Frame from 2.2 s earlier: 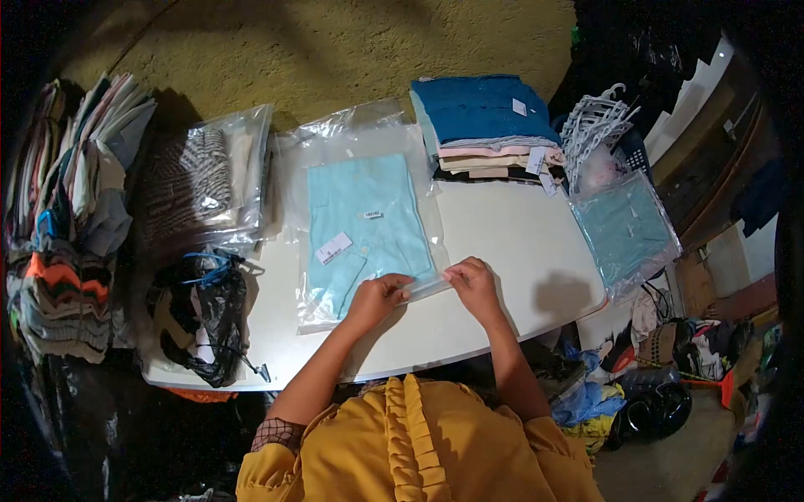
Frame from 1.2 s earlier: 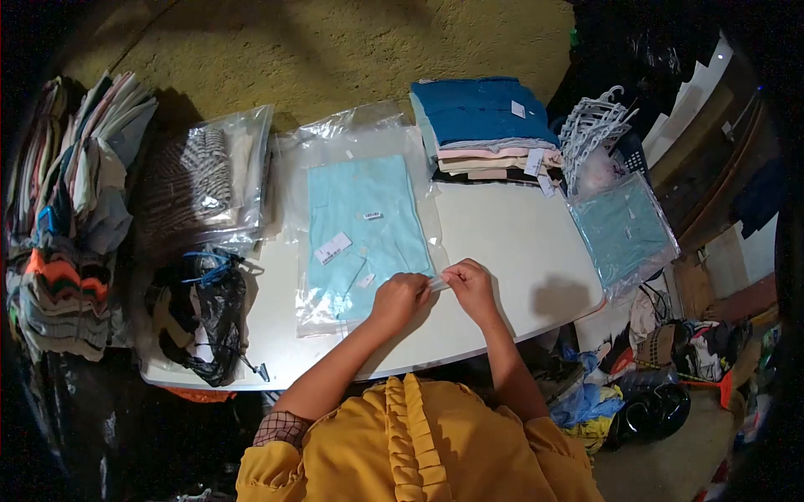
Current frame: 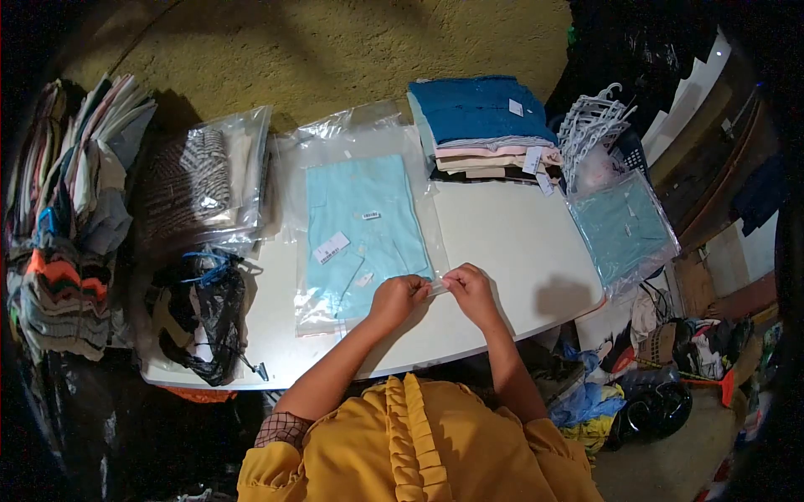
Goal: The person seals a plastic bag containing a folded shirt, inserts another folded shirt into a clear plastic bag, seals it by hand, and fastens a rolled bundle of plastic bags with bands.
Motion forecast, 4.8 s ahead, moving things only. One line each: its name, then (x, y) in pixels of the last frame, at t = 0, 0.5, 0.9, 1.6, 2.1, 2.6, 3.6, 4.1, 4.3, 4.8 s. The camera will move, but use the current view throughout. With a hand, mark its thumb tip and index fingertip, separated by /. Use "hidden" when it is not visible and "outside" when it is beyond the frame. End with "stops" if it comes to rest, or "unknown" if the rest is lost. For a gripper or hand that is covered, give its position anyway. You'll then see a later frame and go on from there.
left hand: (428, 289)/(424, 289) (429, 288)/(423, 290) (415, 297)/(411, 294) (416, 298)/(413, 297) (408, 300)/(405, 297) (407, 302)/(401, 302) (410, 301)/(405, 301) (398, 306)/(394, 305) stops
right hand: (445, 281)/(448, 281) (444, 280)/(447, 279) (451, 279)/(453, 277) (439, 290)/(432, 291) (446, 285)/(440, 286) (428, 294)/(424, 296) (429, 292)/(427, 293) (431, 291)/(428, 293) (421, 297)/(417, 299) (418, 296)/(418, 300)

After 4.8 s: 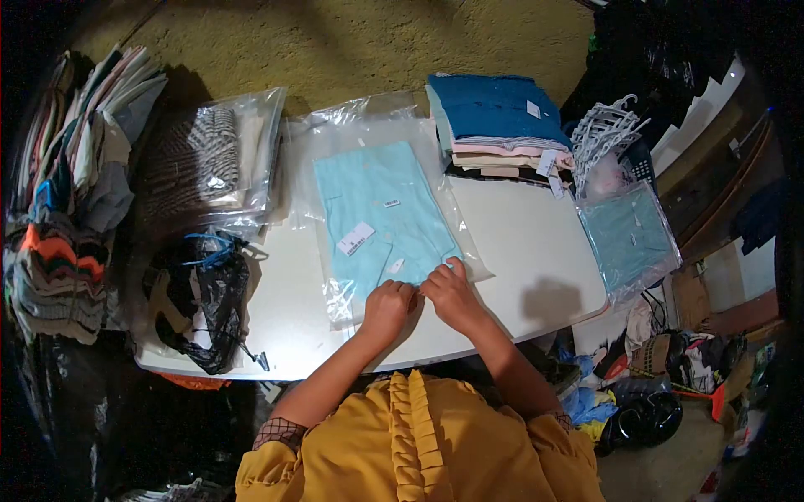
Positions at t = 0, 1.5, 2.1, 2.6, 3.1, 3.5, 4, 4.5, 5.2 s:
left hand: (414, 298)/(407, 299) (404, 300)/(402, 299) (406, 300)/(403, 300) (407, 300)/(404, 299) (403, 301)/(396, 301) (407, 301)/(398, 303) (394, 307)/(389, 306) stops
right hand: (430, 291)/(429, 294) (430, 290)/(425, 293) (431, 289)/(426, 292) (428, 290)/(427, 291) (432, 290)/(429, 293) (421, 294)/(420, 297) (427, 292)/(424, 296) (414, 299)/(413, 300) (419, 295)/(416, 299)

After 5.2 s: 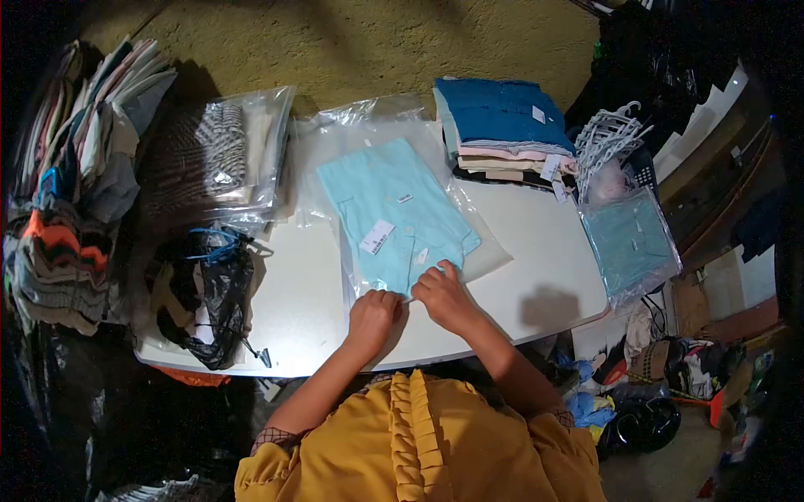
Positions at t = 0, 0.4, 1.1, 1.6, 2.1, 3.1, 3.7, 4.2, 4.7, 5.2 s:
left hand: (397, 308)/(396, 301) (398, 307)/(392, 309) (388, 313)/(385, 309) (393, 313)/(390, 311) (382, 314)/(378, 311) (379, 317)/(375, 313) (386, 316)/(378, 314) (363, 325)/(357, 328) (357, 335)/(347, 338) (358, 337)/(349, 339)
right hand: (424, 295)/(421, 298) (414, 302)/(411, 303) (415, 301)/(412, 302) (409, 305)/(403, 305) (411, 303)/(405, 305) (403, 304)/(402, 308) (399, 309)/(400, 310) (410, 310)/(411, 311) (472, 294)/(471, 290) (494, 278)/(500, 277)

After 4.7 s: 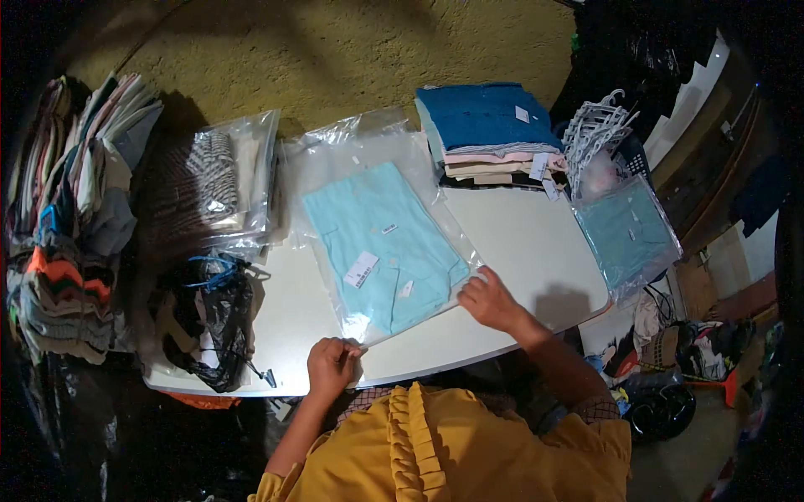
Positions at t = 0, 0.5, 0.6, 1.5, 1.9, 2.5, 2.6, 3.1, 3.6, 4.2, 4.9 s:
light blue folded shirt in clear plastic bag: (382, 246) (384, 244) (386, 245) (420, 266) (496, 281) (623, 223) (620, 230) stops
left hand: (356, 350)/(347, 354) (357, 353)/(349, 355) (365, 356)/(356, 358) (338, 252)/(323, 242) (432, 299)/(418, 303) (604, 259)/(597, 260) (598, 259)/(593, 262) (578, 265)/(576, 267) (424, 240)/(425, 240) stops
right hand: (468, 302)/(466, 298) (489, 284)/(495, 282) (488, 280)/(496, 279) (505, 297)/(509, 295) (588, 273)/(589, 269) (668, 209)/(675, 211) (638, 226)/(650, 226) (620, 244)/(636, 240) (565, 192)/(575, 185) (478, 146)/(487, 129) (595, 174)/(601, 162)

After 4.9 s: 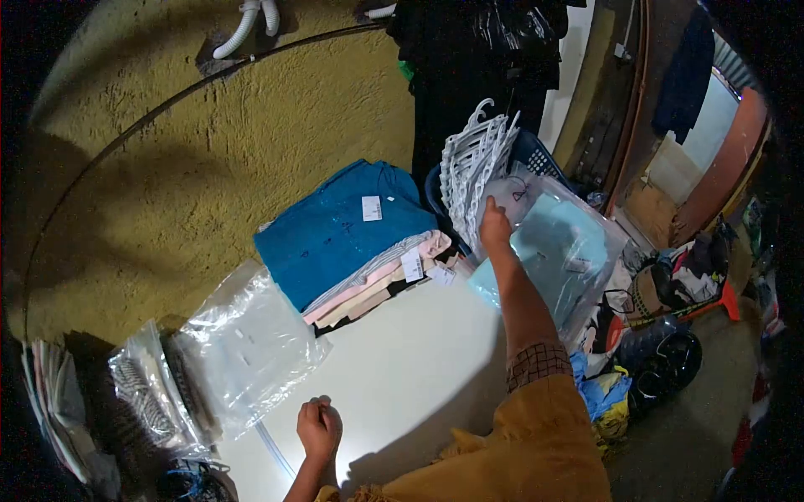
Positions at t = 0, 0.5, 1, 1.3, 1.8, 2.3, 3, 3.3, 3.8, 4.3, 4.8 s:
rolled bundle of plastic bags tied with a dark band: (510, 211) (506, 200) (519, 174) (532, 150) (511, 264) (295, 469) (314, 462) (342, 469) (370, 470) (360, 472) (342, 469)
left hand: (324, 411)/(324, 404) (325, 411)/(325, 405) (324, 410)/(325, 404) (324, 411)/(324, 405) (326, 408)/(337, 403) (275, 456)/(303, 444) (293, 467)/(290, 454) (332, 488)/(317, 479) outside/(329, 471) (371, 500)/(343, 455) (327, 479)/(311, 435)
right hand: (490, 217)/(492, 199) (523, 179)/(522, 172) (551, 139)/(550, 137) (587, 110)/(588, 107) (635, 207)/(648, 206) outside (330, 477)/(332, 469) (367, 432)/(372, 422) (384, 432)/(403, 408) (379, 435)/(385, 421) (386, 410)/(384, 397)

